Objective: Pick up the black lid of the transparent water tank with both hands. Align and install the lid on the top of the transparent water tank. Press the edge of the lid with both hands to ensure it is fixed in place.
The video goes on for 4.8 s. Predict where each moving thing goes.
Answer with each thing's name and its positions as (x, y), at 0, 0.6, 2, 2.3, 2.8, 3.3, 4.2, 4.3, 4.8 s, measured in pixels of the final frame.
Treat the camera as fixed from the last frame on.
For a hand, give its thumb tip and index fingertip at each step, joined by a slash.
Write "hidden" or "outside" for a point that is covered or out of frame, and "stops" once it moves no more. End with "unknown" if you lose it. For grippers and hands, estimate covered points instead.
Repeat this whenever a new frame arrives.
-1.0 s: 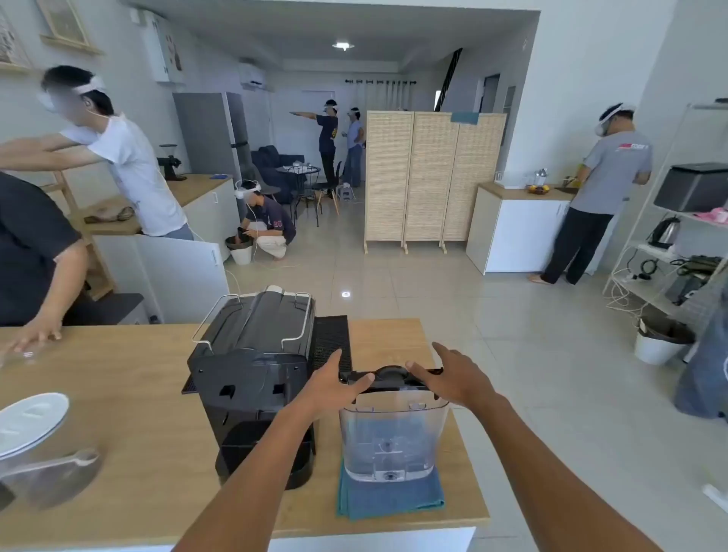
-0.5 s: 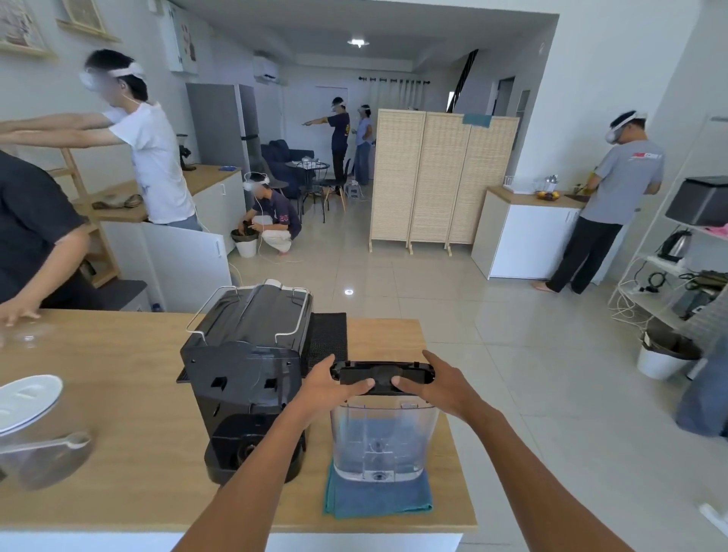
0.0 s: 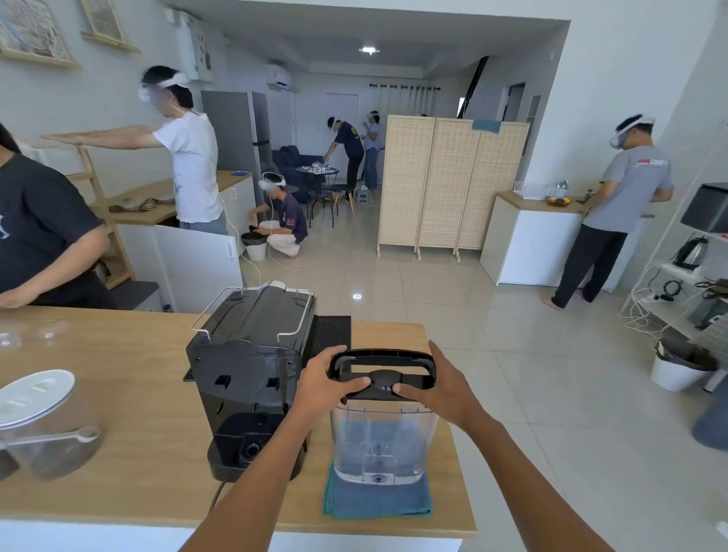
black water tank lid: (383, 377) (382, 373) (386, 388) (386, 388) (386, 394) (352, 395) (254, 362) stops
transparent water tank: (382, 439) (382, 439) (382, 439) (382, 439) (383, 442) (355, 445) (235, 419) stops
left hand: (367, 381)/(343, 349) (365, 383)/(348, 354) (372, 393)/(350, 355) (376, 401)/(352, 357) (375, 421)/(354, 363) (337, 428)/(314, 365) (210, 386)/(188, 329) (209, 383)/(187, 327) (209, 384)/(190, 336)
right hand: (390, 387)/(419, 349) (389, 387)/(422, 338) (408, 393)/(423, 353) (408, 396)/(423, 355) (396, 426)/(419, 364) (367, 431)/(385, 360) (242, 393)/(286, 327) (241, 389)/(288, 326) (235, 387)/(281, 330)

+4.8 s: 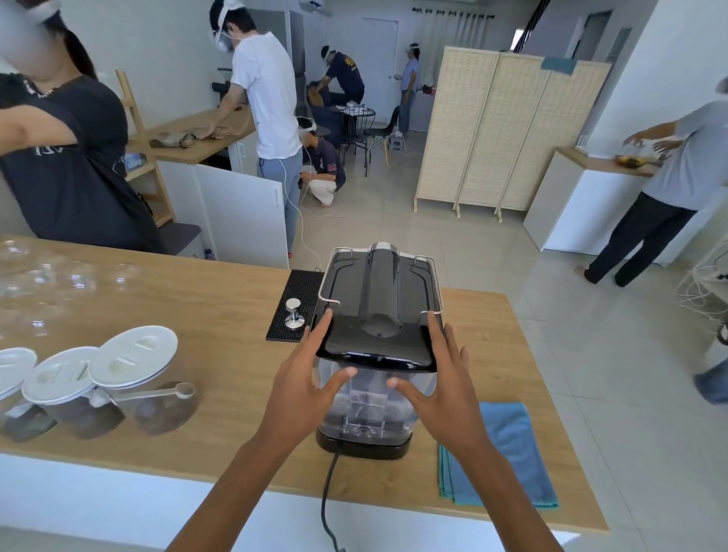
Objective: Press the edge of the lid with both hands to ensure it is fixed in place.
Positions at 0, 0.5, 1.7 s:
left hand: (355, 368)/(329, 310) (351, 372)/(327, 316) (309, 473)/(298, 432)
right hand: (387, 374)/(432, 309) (383, 381)/(433, 314) (406, 478)/(437, 441)

